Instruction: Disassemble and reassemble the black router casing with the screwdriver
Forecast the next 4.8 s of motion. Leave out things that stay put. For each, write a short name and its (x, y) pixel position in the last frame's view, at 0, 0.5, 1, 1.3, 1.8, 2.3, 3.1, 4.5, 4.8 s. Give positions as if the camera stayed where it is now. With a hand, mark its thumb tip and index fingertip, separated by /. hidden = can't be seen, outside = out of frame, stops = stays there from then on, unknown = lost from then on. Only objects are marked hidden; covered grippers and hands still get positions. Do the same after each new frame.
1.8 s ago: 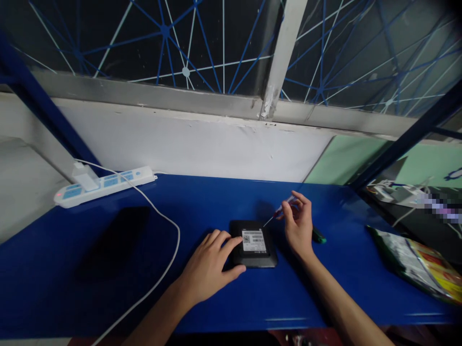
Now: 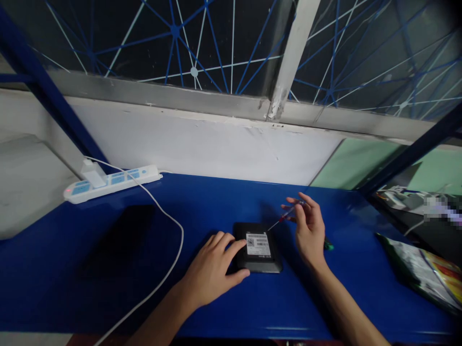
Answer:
small screwdriver with clear and red handle: (285, 215) (286, 216) (287, 218) (285, 218) (285, 217) (282, 226) stops
left hand: (243, 271)/(246, 245) (244, 270)/(246, 245) (244, 269)/(246, 245) (245, 271)/(246, 245) (244, 270)/(246, 245) (242, 258)/(240, 235) (241, 257)/(241, 237) (243, 257)/(237, 236) (243, 257)/(238, 236)
right hand: (297, 206)/(298, 196) (295, 206)/(299, 201) (294, 206)/(298, 204) (295, 206)/(298, 199) (296, 205)/(297, 198) (289, 209)/(292, 200) (296, 208)/(289, 204) (298, 208)/(287, 202) (289, 208)/(288, 199)

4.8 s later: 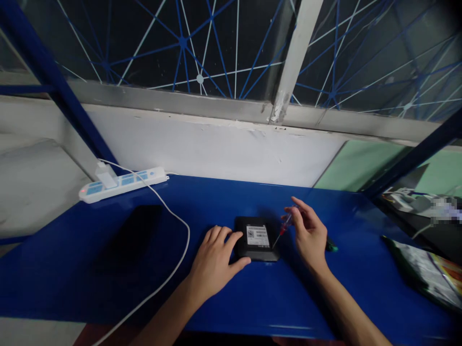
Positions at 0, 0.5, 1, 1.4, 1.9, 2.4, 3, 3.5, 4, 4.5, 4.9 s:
small screwdriver with clear and red handle: (284, 229) (285, 229) (284, 229) (284, 228) (278, 224) (266, 229) stops
left hand: (247, 256)/(242, 235) (247, 255)/(242, 235) (247, 256)/(243, 236) (247, 258)/(243, 236) (245, 261)/(247, 238) (244, 260)/(248, 239) (244, 261)/(248, 244) stops
right hand: (293, 209)/(292, 200) (291, 210)/(290, 206) (297, 209)/(290, 204) (297, 210)/(290, 200) (292, 213)/(295, 200) (275, 223)/(277, 212) (277, 223)/(278, 217) (278, 222)/(276, 214) (284, 219)/(277, 209) (282, 218)/(279, 207) (279, 219)/(274, 208)

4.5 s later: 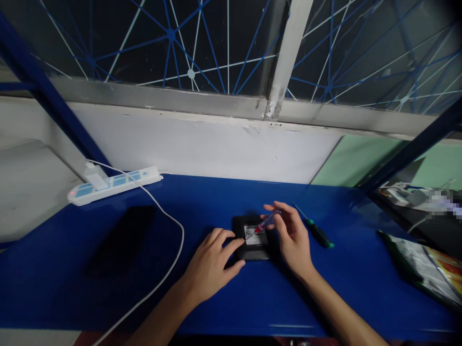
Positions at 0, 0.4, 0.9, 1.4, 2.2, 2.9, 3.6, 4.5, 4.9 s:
small screwdriver with clear and red handle: (261, 229) (261, 229) (262, 227) (281, 221) (284, 235) stops
green and black screwdriver: (317, 232) (317, 232) (317, 232) (317, 232) (307, 221) (333, 224) (318, 228) stops
right hand: (277, 217)/(274, 205) (274, 217)/(269, 206) (276, 215)/(271, 205) (285, 205)/(283, 197) (299, 213)/(299, 216) (336, 230)/(340, 223) (332, 225)/(334, 214) (330, 228)/(333, 217) (329, 229)/(333, 218)

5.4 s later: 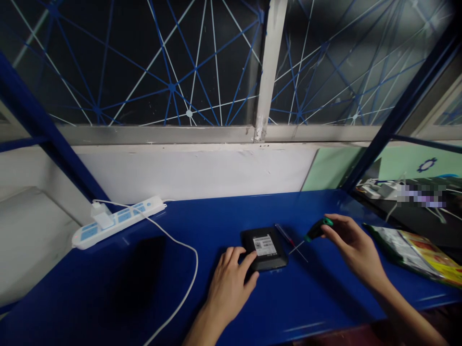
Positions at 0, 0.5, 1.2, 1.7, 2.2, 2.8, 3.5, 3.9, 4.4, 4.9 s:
green and black screwdriver: (315, 231) (313, 232) (315, 232) (329, 265) (325, 277) (320, 263) (333, 255) (315, 232) stops
left hand: (253, 272)/(257, 254) (255, 275)/(257, 255) (263, 277)/(254, 232) (262, 276)/(254, 230) (261, 277)/(254, 232) (263, 278)/(252, 228) (265, 279)/(251, 229) (263, 277)/(256, 230) (257, 272)/(256, 225) (261, 274)/(258, 224)
right hand: (323, 228)/(325, 219) (322, 230)/(324, 219) (322, 232)/(324, 224) (341, 271)/(344, 265) (336, 288)/(337, 282) (330, 269)/(321, 261) (342, 260)/(336, 252) (317, 235)/(320, 232) (262, 222)/(265, 222) (262, 217)/(270, 226)

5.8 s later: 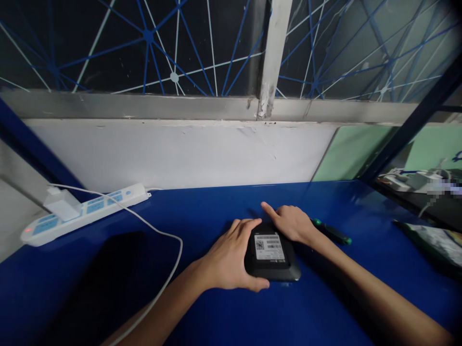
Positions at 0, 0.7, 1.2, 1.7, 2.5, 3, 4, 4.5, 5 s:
black router cover with white label: (271, 253) (263, 244) (262, 243) (261, 244) (262, 244) (261, 244) (273, 220) (273, 219) (270, 224)
black router shell with green circuit board: hidden hidden hidden hidden hidden hidden (259, 268) (231, 252) (223, 257)
left hand: (264, 290)/(262, 221) (257, 279)/(252, 221) (258, 279)/(252, 216) (259, 283)/(254, 218) (258, 275)/(253, 221) (258, 277)/(255, 222) (266, 276)/(252, 215) (232, 270)/(236, 215) (253, 258)/(252, 209)
right hand: (261, 204)/(277, 230) (274, 276)/(259, 217) (274, 279)/(259, 213) (274, 279)/(259, 213) (270, 279)/(258, 213) (269, 274)/(258, 212) (280, 244)/(277, 191) (279, 243)/(276, 192) (278, 248)/(272, 194)

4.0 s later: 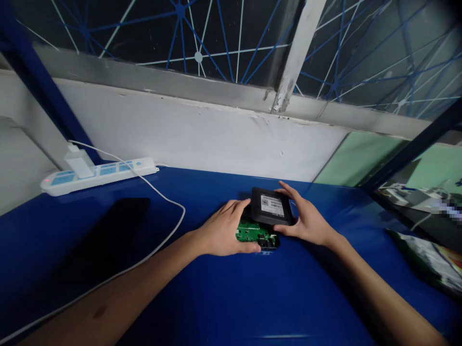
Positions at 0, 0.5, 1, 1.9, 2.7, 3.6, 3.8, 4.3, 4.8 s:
black router cover with white label: (272, 207) (272, 206) (269, 209) (270, 208) (269, 201) (269, 209) (268, 214) (260, 199) (280, 249)
black router shell with green circuit board: (257, 236) (233, 221) (225, 222) stops
left hand: (259, 252)/(253, 199) (228, 243)/(237, 198) (250, 234)/(254, 194) (271, 237)/(280, 184) (270, 219)/(266, 179) (262, 231)/(264, 186) (261, 240)/(266, 190) (259, 224)/(254, 181) (278, 284)/(274, 230)
right hand: (276, 228)/(281, 181) (275, 228)/(279, 182) (273, 232)/(275, 183) (271, 241)/(281, 179) (270, 227)/(278, 183) (275, 233)/(273, 187) (276, 240)/(271, 190) (285, 203)/(287, 199) (288, 206)/(288, 201)

